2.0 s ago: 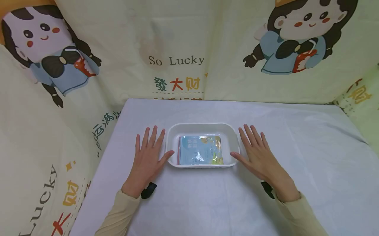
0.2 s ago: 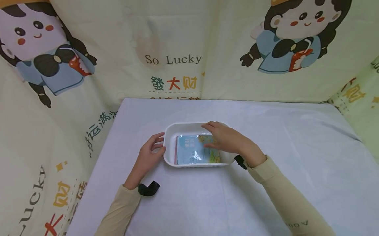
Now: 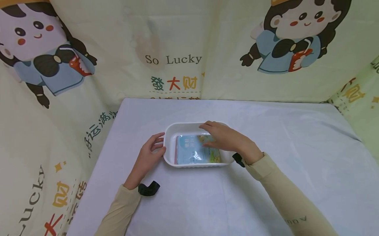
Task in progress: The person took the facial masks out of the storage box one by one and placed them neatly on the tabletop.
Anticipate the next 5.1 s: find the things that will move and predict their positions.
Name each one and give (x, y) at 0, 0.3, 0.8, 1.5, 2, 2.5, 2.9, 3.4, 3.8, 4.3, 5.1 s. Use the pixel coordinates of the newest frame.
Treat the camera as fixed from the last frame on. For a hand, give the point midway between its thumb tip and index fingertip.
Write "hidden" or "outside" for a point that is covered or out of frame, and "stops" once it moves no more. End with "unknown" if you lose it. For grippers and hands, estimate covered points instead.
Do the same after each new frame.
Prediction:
light blue facial mask packet with yellow flowers: (198, 149) (198, 149) (198, 149) (198, 149) (199, 149) (199, 149) (198, 148) (200, 143) (207, 137) (221, 133) (249, 125)
right hand: (202, 138) (197, 139) (196, 142) (196, 142) (196, 139) (198, 138) (196, 135) (200, 130) (208, 125) (223, 120) (254, 111)

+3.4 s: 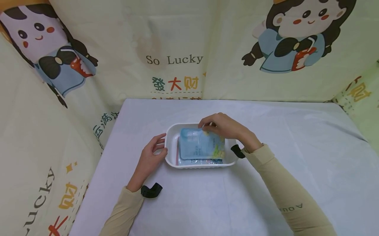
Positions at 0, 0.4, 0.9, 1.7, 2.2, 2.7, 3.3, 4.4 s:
light blue facial mask packet with yellow flowers: (202, 144) (209, 138) (223, 134) (252, 126) (262, 123) (257, 128) (253, 129) (252, 131)
right hand: (202, 130) (210, 125) (225, 120) (256, 111) (267, 108) (259, 115) (254, 117) (250, 114)

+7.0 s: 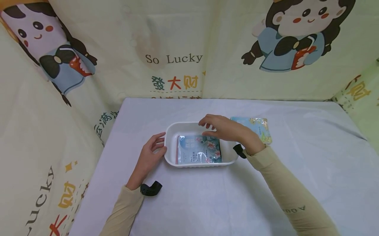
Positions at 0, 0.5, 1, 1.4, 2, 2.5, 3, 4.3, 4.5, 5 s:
right hand: (201, 132) (195, 137) (194, 141) (194, 141) (194, 142) (194, 141) (194, 141) (194, 139) (194, 138) (196, 135)

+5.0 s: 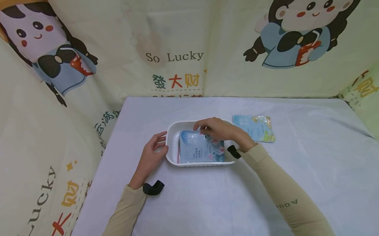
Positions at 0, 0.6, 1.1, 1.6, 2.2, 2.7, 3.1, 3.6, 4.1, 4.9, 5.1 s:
blue facial mask packet with pink flowers: (202, 146) (210, 142) (216, 139) (224, 134) (240, 132) (252, 133) (260, 134) (272, 133) (283, 132) (297, 132) (300, 132)
right hand: (197, 134) (205, 128) (213, 125) (222, 120) (238, 117) (252, 118) (260, 119) (272, 119) (282, 119) (295, 118) (298, 118)

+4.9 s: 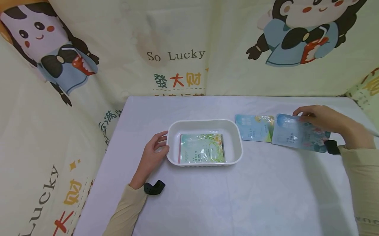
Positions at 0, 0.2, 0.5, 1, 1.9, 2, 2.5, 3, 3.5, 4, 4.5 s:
right hand: (300, 118) (303, 118) (304, 119) (303, 119) (297, 121) (297, 120) (292, 119) (283, 116) (266, 118) (250, 124) (238, 128)

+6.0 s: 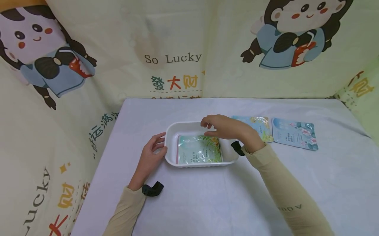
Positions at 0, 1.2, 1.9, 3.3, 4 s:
right hand: (204, 131) (199, 139) (199, 142) (197, 138) (197, 136)

